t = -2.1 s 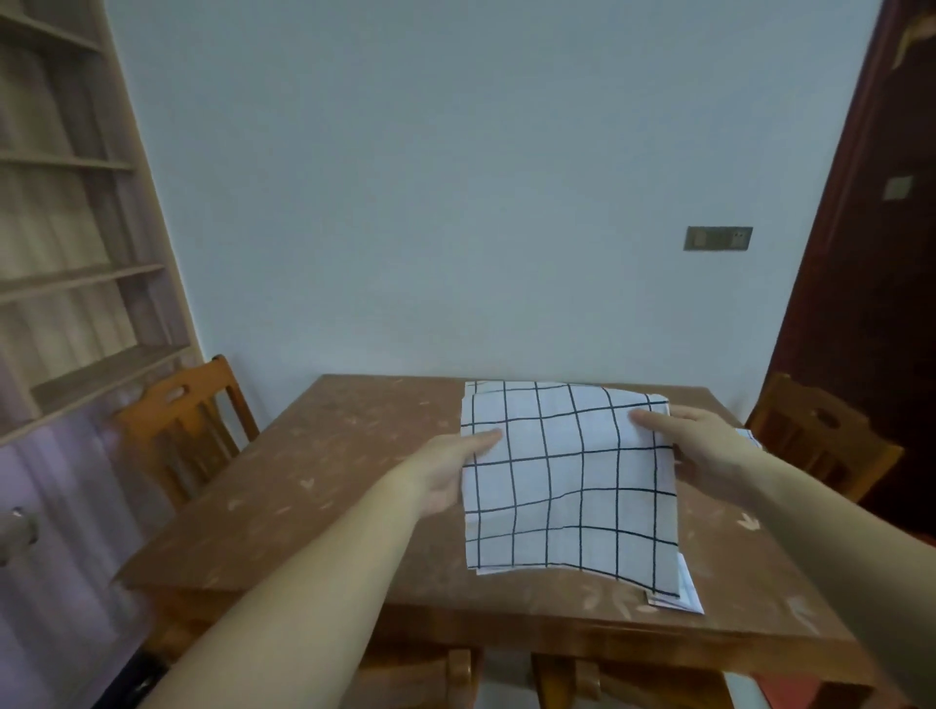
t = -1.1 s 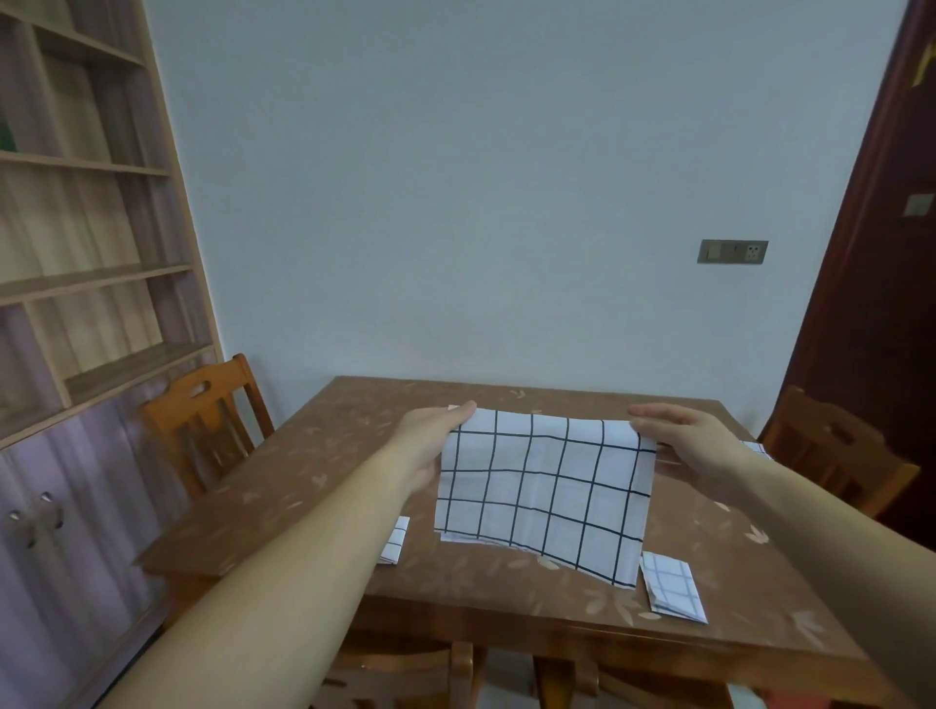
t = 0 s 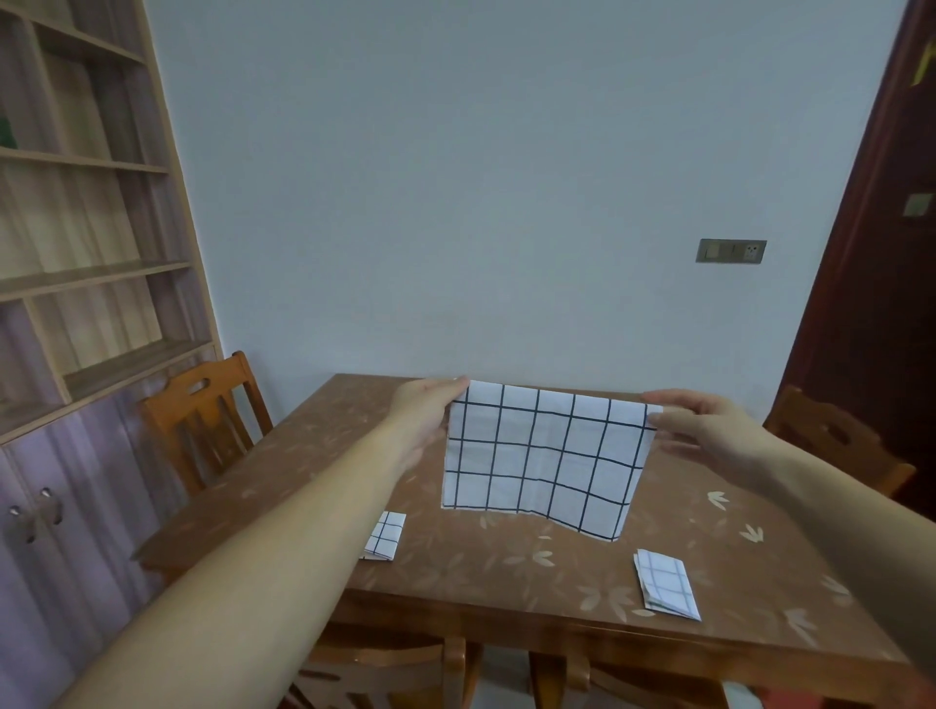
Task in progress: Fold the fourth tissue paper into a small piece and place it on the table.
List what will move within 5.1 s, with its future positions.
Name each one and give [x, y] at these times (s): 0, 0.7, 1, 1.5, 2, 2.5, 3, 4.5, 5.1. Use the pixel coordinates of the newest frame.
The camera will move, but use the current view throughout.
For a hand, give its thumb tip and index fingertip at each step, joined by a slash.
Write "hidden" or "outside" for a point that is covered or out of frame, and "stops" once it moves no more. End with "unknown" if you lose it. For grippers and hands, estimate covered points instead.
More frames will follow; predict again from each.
white grid-patterned napkin: [546, 456] [534, 447] [529, 459] [559, 510] [543, 509] [546, 490] [552, 481] [564, 463] [546, 436]
left hand: [469, 380]/[474, 385] [458, 358]/[460, 365] [466, 355]/[459, 364] [538, 416]/[528, 390] [541, 395]/[544, 400] [531, 379]/[535, 396] [509, 367]/[521, 374] [514, 362]/[513, 363] [502, 372]/[508, 380]
right hand: [648, 419]/[639, 404] [639, 400]/[642, 415] [626, 419]/[623, 419] [570, 415]/[578, 426] [574, 427]/[588, 440] [581, 431]/[612, 442] [582, 402]/[590, 401] [620, 376]/[631, 410] [584, 439]/[570, 422]

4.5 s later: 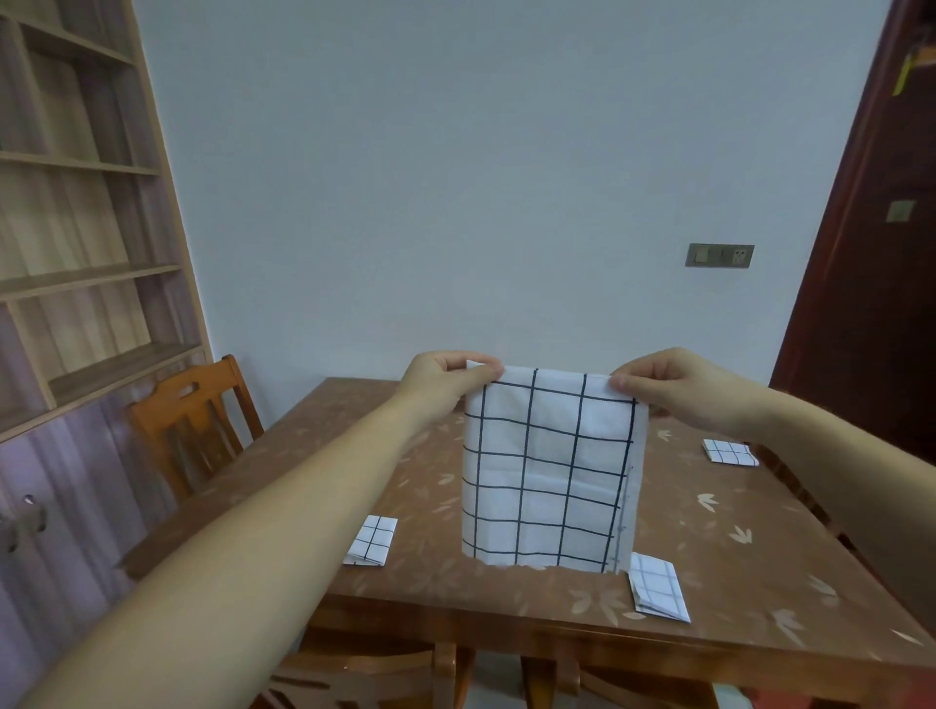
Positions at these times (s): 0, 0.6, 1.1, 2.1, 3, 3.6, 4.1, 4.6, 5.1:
white grid-patterned napkin: [553, 468] [535, 441] [551, 465] [553, 440] [559, 480] [511, 453] [516, 465] [520, 462] [534, 457]
left hand: [503, 367]/[503, 368] [492, 377]/[498, 384] [496, 419]/[499, 428] [496, 379]/[495, 385] [535, 393]/[534, 368] [524, 391]/[515, 388] [523, 389]/[517, 386] [529, 368]/[508, 395] [518, 381]/[519, 380]
right hand: [608, 381]/[619, 415] [573, 443]/[560, 426] [592, 432]/[583, 431] [611, 416]/[620, 425] [555, 388]/[556, 419] [563, 395]/[565, 399] [561, 394]/[567, 410] [561, 401]/[584, 421] [572, 391]/[576, 372]

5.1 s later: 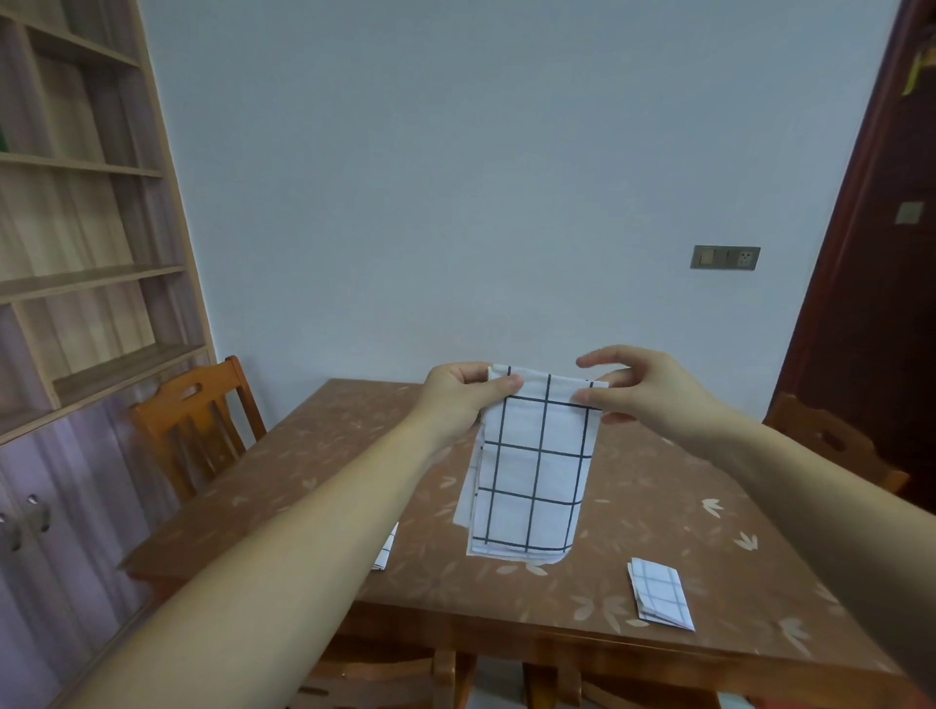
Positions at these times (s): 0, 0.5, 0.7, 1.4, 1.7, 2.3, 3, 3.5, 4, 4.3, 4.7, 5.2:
white grid-patterned napkin: [535, 463] [553, 446] [553, 444] [555, 408] [547, 401] [555, 405] [574, 409] [572, 404] [564, 395] [554, 392] [551, 385] [572, 421]
left hand: [519, 385]/[520, 384] [528, 385]/[531, 391] [529, 375]/[525, 391] [540, 381]/[533, 396] [520, 373]/[523, 389] [525, 378]/[530, 391] [522, 400]/[537, 388] [516, 376]/[537, 386] [531, 413]/[545, 391] [528, 398]/[549, 382] [526, 376]/[539, 369] [554, 386]/[566, 388]
right hand: [574, 396]/[578, 377] [586, 376]/[577, 391] [580, 390]/[615, 425] [576, 417]/[601, 448] [571, 445]/[581, 468] [577, 424]/[568, 446] [614, 407]/[601, 404] [619, 392]/[620, 390] [621, 394]/[591, 370] [622, 393]/[586, 376] [609, 404]/[586, 374] [608, 356]/[622, 405]

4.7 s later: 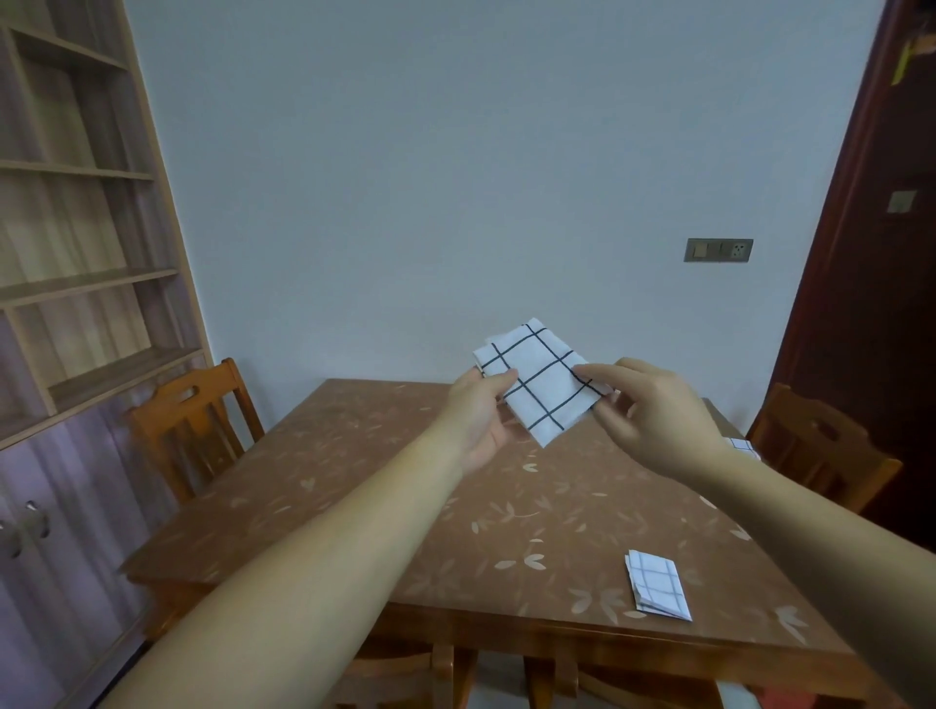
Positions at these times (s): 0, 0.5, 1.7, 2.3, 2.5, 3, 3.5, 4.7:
white grid-patterned napkin: [541, 380] [562, 415] [565, 350] [562, 375] [592, 417] [591, 419] [576, 478] [136, 491]
left hand: [517, 371]/[529, 364] [544, 381]/[556, 382] [577, 389]/[570, 410] [554, 428]/[549, 421] [551, 454]/[547, 436] [542, 370]/[540, 403] [522, 432]/[527, 475] [115, 505]/[127, 501]
right hand: [599, 397]/[576, 368] [596, 349]/[612, 398] [557, 378]/[561, 405] [613, 346]/[609, 372] [599, 368]/[590, 397] [617, 365]/[611, 385] [601, 461]/[590, 479] [149, 512]/[132, 505]

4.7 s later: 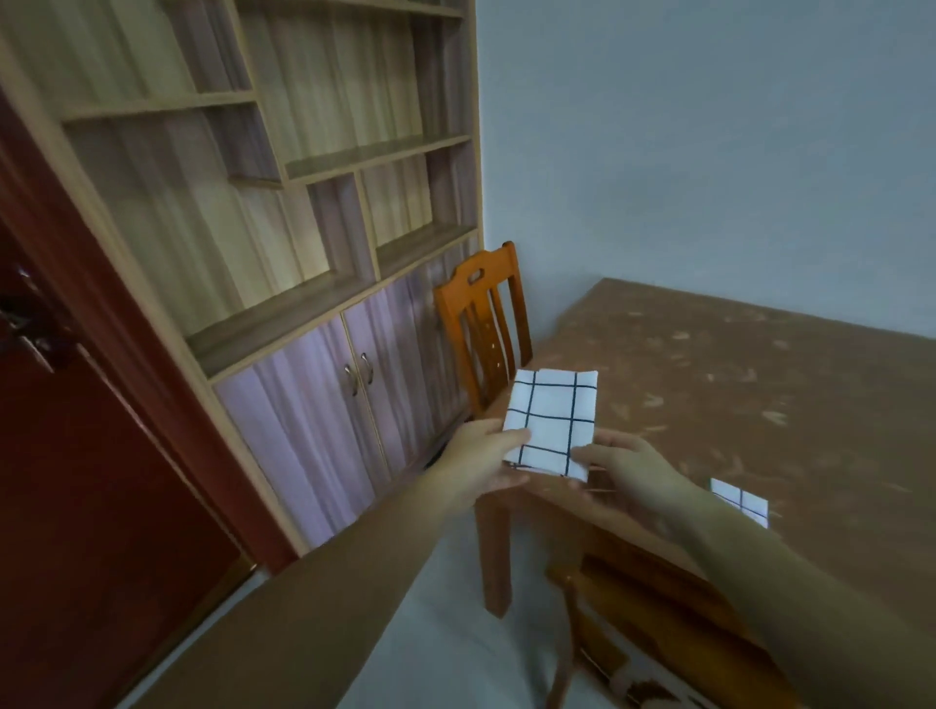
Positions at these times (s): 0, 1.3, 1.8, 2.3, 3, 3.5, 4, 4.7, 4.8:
white grid-patterned napkin: [551, 421] [566, 346] [587, 343] stops
left hand: [530, 432]/[534, 427] [535, 330]/[541, 327] [563, 330]/[565, 327] [554, 332]/[558, 331] [560, 339]/[557, 333] [560, 336]/[560, 334] [565, 335]/[564, 336] [567, 329]/[562, 328] [562, 328]/[559, 327]
right hand: [574, 456]/[552, 440] [569, 345]/[564, 341] [597, 337]/[594, 333] [591, 340]/[590, 338] [586, 344]/[595, 335] [585, 339]/[585, 335] [592, 343]/[589, 344] [585, 337]/[591, 331] [586, 336]/[591, 333]

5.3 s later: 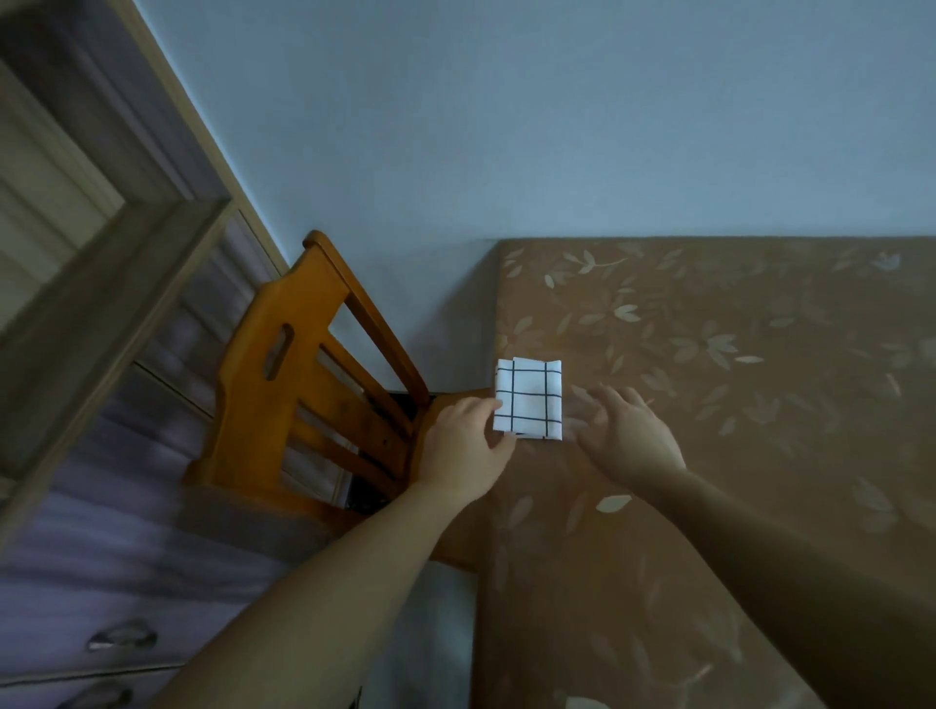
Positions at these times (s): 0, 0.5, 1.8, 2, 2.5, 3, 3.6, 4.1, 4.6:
left hand: [513, 427]/[499, 396] [611, 634]/[589, 555] outside outside outside outside outside outside outside
right hand: [575, 420]/[587, 385] [743, 669]/[769, 597] outside outside outside outside outside outside outside

